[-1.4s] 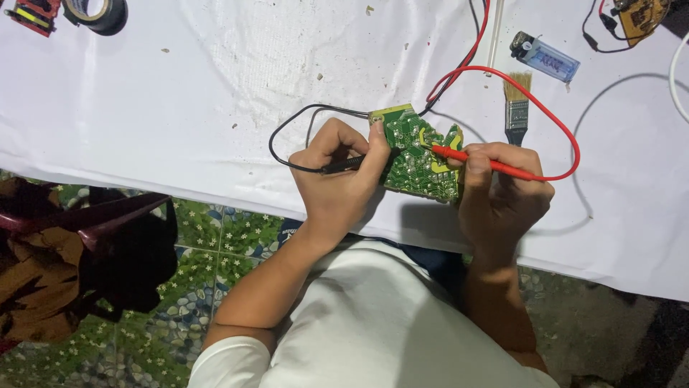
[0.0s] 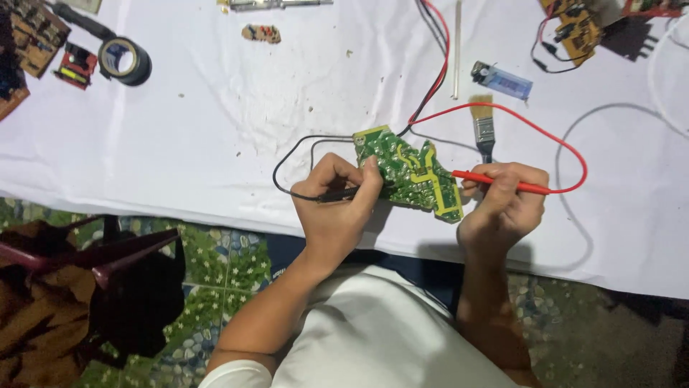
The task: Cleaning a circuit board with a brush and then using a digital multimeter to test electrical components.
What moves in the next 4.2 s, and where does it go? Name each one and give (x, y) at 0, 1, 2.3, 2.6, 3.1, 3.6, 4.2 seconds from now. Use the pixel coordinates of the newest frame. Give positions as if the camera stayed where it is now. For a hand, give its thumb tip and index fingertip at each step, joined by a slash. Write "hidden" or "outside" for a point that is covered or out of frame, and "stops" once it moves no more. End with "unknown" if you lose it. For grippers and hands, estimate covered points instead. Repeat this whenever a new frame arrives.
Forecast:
red multimeter probe: (496, 181) (481, 174) (474, 173) (475, 174) (481, 170) (467, 182) (464, 181)
black multimeter probe: (344, 194) (348, 178) (374, 161) (375, 160) (372, 162) (345, 175) (347, 182)
left hand: (371, 159)/(363, 190) (374, 147)/(365, 176) (411, 132)/(392, 156) (413, 134)/(393, 158) (406, 133)/(388, 159) (376, 145)/(361, 171) (374, 151)/(363, 178)
right hand: (515, 173)/(491, 172) (486, 166)/(469, 166) (479, 168)/(465, 166) (481, 167)/(467, 165) (485, 164)/(472, 159) (473, 179)/(463, 175) (468, 174)/(457, 174)

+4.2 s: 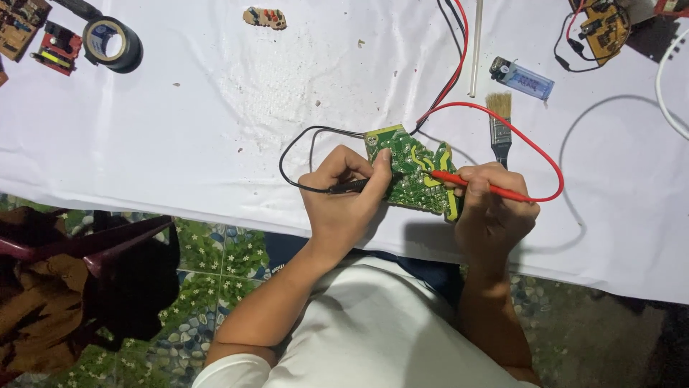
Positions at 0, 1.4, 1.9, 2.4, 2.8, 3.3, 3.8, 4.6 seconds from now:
green circuit board: (415, 172) (412, 173) (413, 172) (413, 172) (413, 171) (412, 172) (411, 175) (406, 208)
red multimeter probe: (479, 186) (476, 185) (476, 185) (475, 185) (475, 185) (475, 185) (475, 187) (459, 208)
black multimeter probe: (355, 185) (356, 185) (358, 185) (354, 185) (354, 186) (354, 185) (353, 187) (337, 215)
left hand: (386, 154)/(373, 182) (388, 154)/(375, 181) (389, 154)/(377, 181) (386, 154)/(374, 180) (386, 155)/(374, 181) (384, 153)/(372, 180) (383, 153)/(373, 182) (369, 187)/(354, 216)
right hand: (484, 180)/(471, 178) (478, 179)/(465, 173) (478, 181)/(470, 178) (479, 180)/(465, 176) (477, 181)/(466, 179) (479, 181)/(467, 177) (480, 179)/(466, 179) (458, 201)/(445, 201)

